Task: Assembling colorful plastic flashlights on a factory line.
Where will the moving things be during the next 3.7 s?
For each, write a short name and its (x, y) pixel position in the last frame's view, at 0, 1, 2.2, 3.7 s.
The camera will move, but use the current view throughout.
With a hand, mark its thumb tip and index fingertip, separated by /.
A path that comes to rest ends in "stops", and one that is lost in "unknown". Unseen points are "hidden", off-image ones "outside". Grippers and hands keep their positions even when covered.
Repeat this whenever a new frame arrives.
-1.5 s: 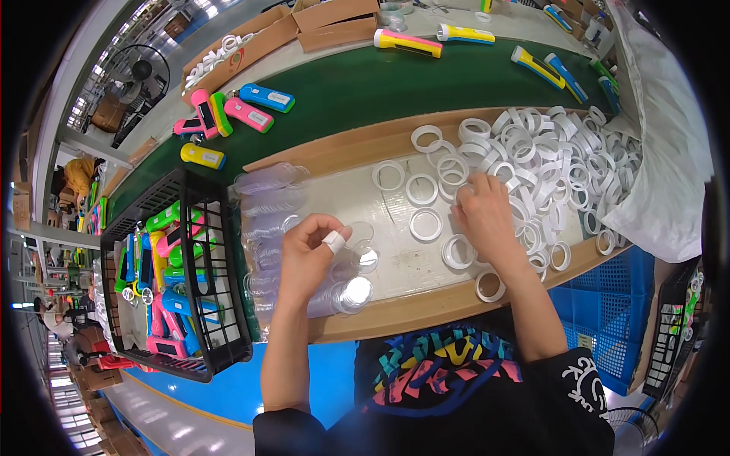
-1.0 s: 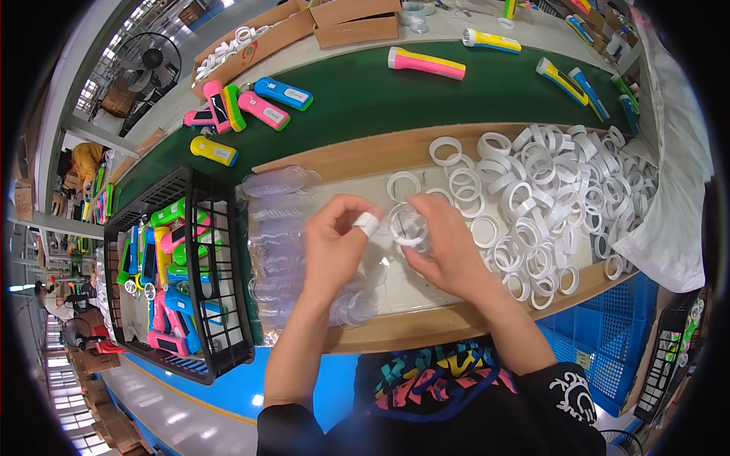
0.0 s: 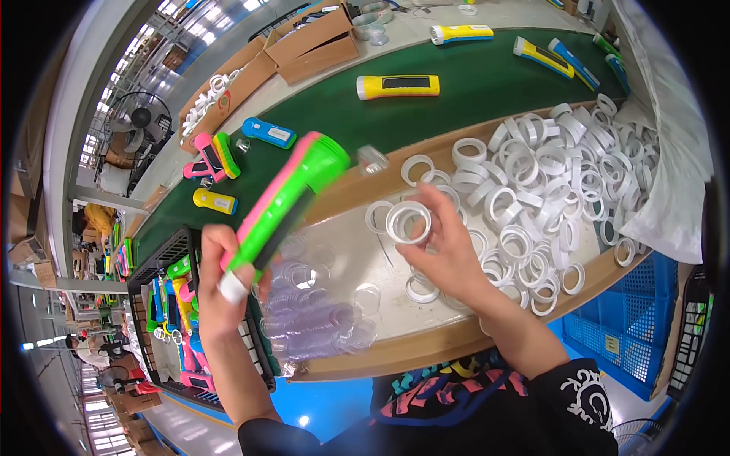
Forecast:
pink and green flashlight: (285, 207) (372, 341) (421, 309) (393, 105)
white plastic ring: (408, 222) (453, 304) (447, 252) (384, 72)
left hand: (251, 263)/(234, 248) (330, 389)/(352, 333) (379, 332)/(427, 315) (341, 258)/(333, 229)
right hand: (403, 248)/(420, 189) (449, 337)/(426, 274) (483, 244)/(436, 230) (386, 265)/(377, 220)

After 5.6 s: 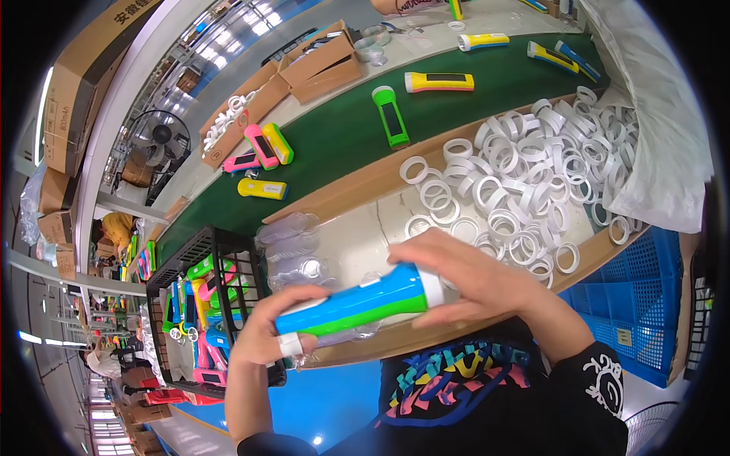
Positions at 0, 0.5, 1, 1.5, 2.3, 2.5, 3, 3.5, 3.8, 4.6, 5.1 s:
blue and green flashlight: (356, 307) (391, 283) (402, 305) (417, 283) (422, 273) (426, 236) (434, 286) (441, 292) (464, 315) (430, 290) (421, 99)
white plastic ring: (431, 286) (441, 249) (455, 288) (467, 265) (462, 256) (457, 207) (476, 267) (441, 242) (468, 258) (443, 240) (402, 77)
left hand: (319, 344)/(327, 296) (356, 320)/(376, 294) (378, 334)/(383, 289) (381, 309)/(407, 277) (387, 304)/(395, 260) (386, 277)/(402, 236) (406, 328)/(416, 273) (441, 317)/(448, 295) (465, 354)/(480, 328) (423, 304)/(435, 282) (356, 187)/(353, 169)
right hand: (417, 318)/(393, 252) (435, 220)/(407, 228) (464, 274)/(422, 259) (453, 224)/(428, 241) (486, 211)/(446, 203) (469, 188)/(445, 200) (462, 225)/(436, 251) (463, 232)/(443, 219) (491, 261)/(478, 250) (472, 222)/(456, 222) (415, 247)/(422, 232)

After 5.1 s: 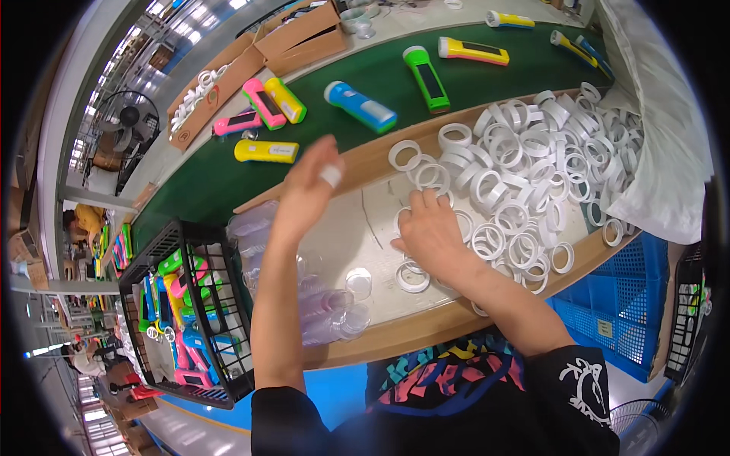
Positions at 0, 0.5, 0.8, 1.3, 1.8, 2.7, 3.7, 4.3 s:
yellow and green flashlight: (285, 100) (285, 100) (285, 100) (292, 88) (377, 161) (399, 264) (448, 391) (465, 278)
white plastic ring: (407, 220) (388, 228) (403, 212) (411, 204) (439, 176) (420, 195) (494, 366) (476, 220)
clear plastic lens: (358, 283) (358, 272) (403, 212) (411, 204) (439, 176) hidden hidden hidden
left hand: (341, 174)/(337, 153) (348, 267)/(351, 258) (354, 173)/(348, 160) (311, 106)/(305, 99) (294, 216)/(302, 177) (333, 321)/(346, 274) (380, 359)/(385, 318) (400, 299)/(404, 265)
right hand: (405, 240)/(412, 224) (400, 217)/(394, 221) (422, 193)/(401, 206) (429, 188)/(399, 197) (458, 168)/(431, 166) (437, 187)/(407, 178) (473, 349)/(438, 334) (464, 196)/(443, 213)

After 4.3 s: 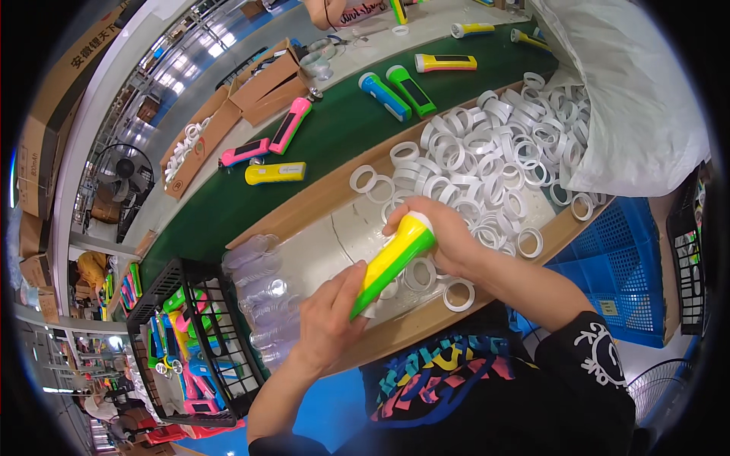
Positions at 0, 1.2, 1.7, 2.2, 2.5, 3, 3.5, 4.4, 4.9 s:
yellow and green flashlight: (390, 262) (402, 274) (391, 266) (403, 287) (399, 268) (399, 261) (405, 288) (401, 284) (415, 306)
white plastic ring: (421, 220) (418, 229) (399, 227) (412, 246) (411, 228) (408, 229) (421, 249) (406, 237) (426, 260)
left hand: (368, 305)/(362, 271) (410, 304)/(393, 275) (421, 309)/(400, 280) (420, 335)/(415, 297) (417, 307)/(393, 276) (415, 309)/(407, 277) (431, 337)/(410, 300) (409, 317)/(399, 288) (429, 355)/(441, 339)
right hand: (408, 202)/(392, 221) (412, 225)/(409, 218) (388, 225)/(388, 216) (418, 243)/(414, 233) (402, 231)/(405, 222) (407, 228)/(393, 221) (421, 260)/(403, 234) (405, 230)/(398, 220) (434, 257)/(418, 247)

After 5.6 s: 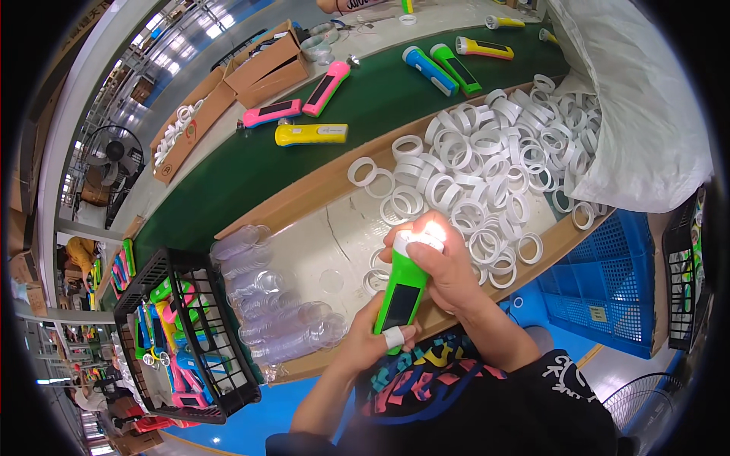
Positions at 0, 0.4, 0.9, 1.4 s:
yellow and green flashlight: (403, 293) (365, 287) (382, 281) (407, 324)
white plastic ring: (417, 243) (372, 229) (392, 222) (410, 270)
left hand: (416, 327)/(408, 295) (332, 298)/(383, 288) (356, 302)/(387, 281) (416, 380)/(428, 330)
right hand: (414, 244)/(413, 234) (412, 227)/(399, 218) (392, 229)/(374, 208) (426, 268)/(406, 255)

